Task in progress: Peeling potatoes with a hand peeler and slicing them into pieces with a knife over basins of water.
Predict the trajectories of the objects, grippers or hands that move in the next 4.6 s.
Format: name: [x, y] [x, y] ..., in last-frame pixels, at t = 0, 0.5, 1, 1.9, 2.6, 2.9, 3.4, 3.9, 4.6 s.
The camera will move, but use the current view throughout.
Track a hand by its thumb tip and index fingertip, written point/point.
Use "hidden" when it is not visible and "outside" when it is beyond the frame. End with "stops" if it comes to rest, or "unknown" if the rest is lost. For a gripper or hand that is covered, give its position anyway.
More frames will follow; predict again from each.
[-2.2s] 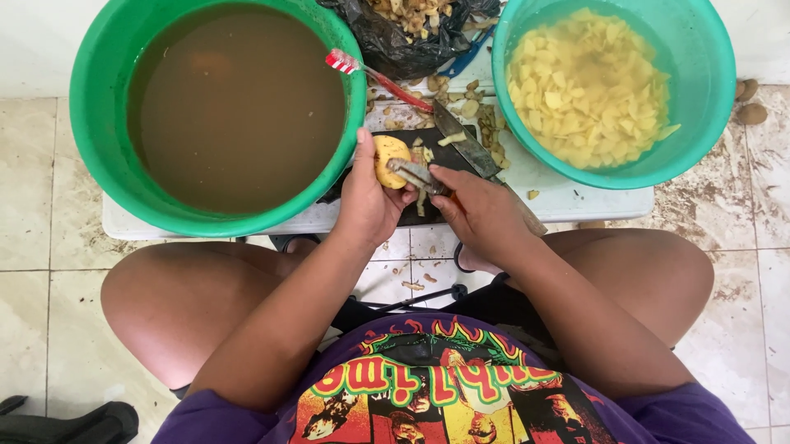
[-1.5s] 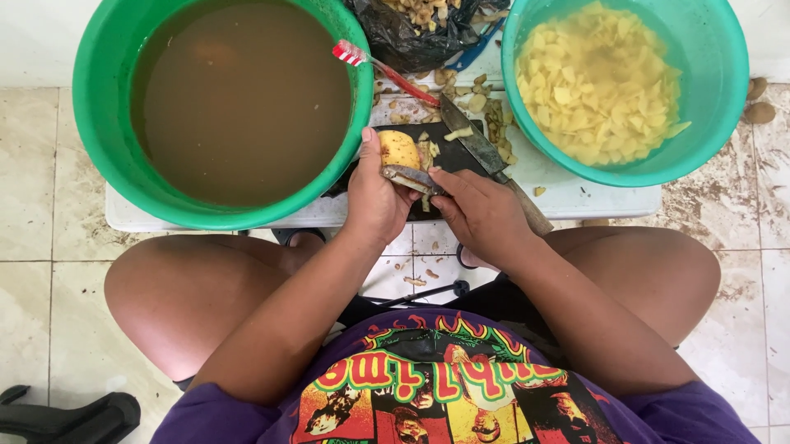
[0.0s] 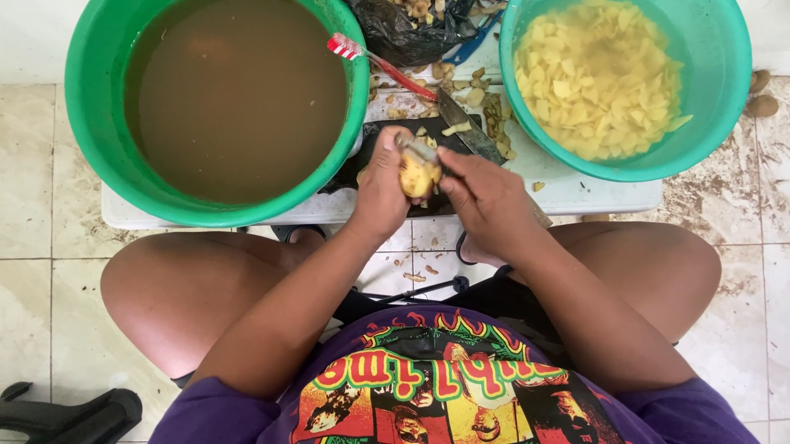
partly peeled yellow potato: [417, 170] [408, 161] [416, 169] [406, 158] [396, 155] [405, 164] [416, 171] [406, 160] [394, 152]
metal peeler with orange handle: [431, 157] [444, 147] [440, 141] [453, 126] [422, 175] [424, 157] [446, 141] [456, 127] [423, 179]
left hand: [385, 139]/[412, 148] [379, 136]/[402, 142] [390, 139]/[415, 146] [380, 132]/[403, 135] [377, 131]/[394, 131] [386, 138]/[398, 136] [408, 149]/[421, 148] [392, 145]/[403, 137] [360, 127]/[396, 137]
right hand: [445, 178]/[439, 152] [446, 163]/[451, 130] [452, 159]/[451, 142] [465, 161]/[442, 135] [431, 192]/[428, 167] [432, 180]/[431, 155] [445, 159]/[442, 133] [465, 147]/[467, 113] [430, 195]/[430, 171]

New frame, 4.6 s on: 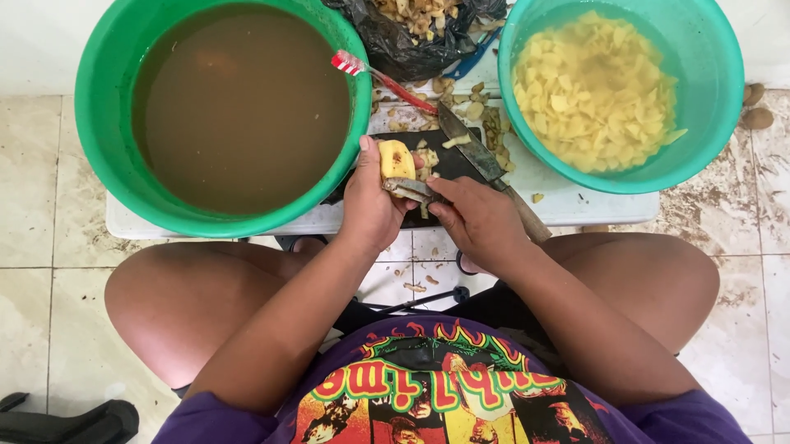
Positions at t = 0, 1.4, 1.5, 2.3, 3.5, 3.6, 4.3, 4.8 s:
partly peeled yellow potato: [396, 165] [420, 186] [416, 182] [403, 172] [408, 177] [413, 182] [416, 193] [412, 184]
metal peeler with orange handle: [425, 192] [433, 159] [437, 163] [452, 147] [428, 187] [430, 182] [434, 176] [454, 145]
left hand: [364, 141]/[398, 151] [395, 155]/[416, 166] [388, 149]/[414, 158] [381, 148]/[401, 148] [377, 153]/[398, 153] [379, 157]/[401, 162] [393, 164]/[416, 166] [391, 161]/[406, 160]
right hand: [431, 207]/[431, 185] [447, 176]/[444, 153] [446, 179]/[442, 157] [461, 164]/[466, 129] [435, 207]/[437, 181] [437, 203]/[439, 177] [445, 196]/[447, 172] [468, 172]/[460, 152]

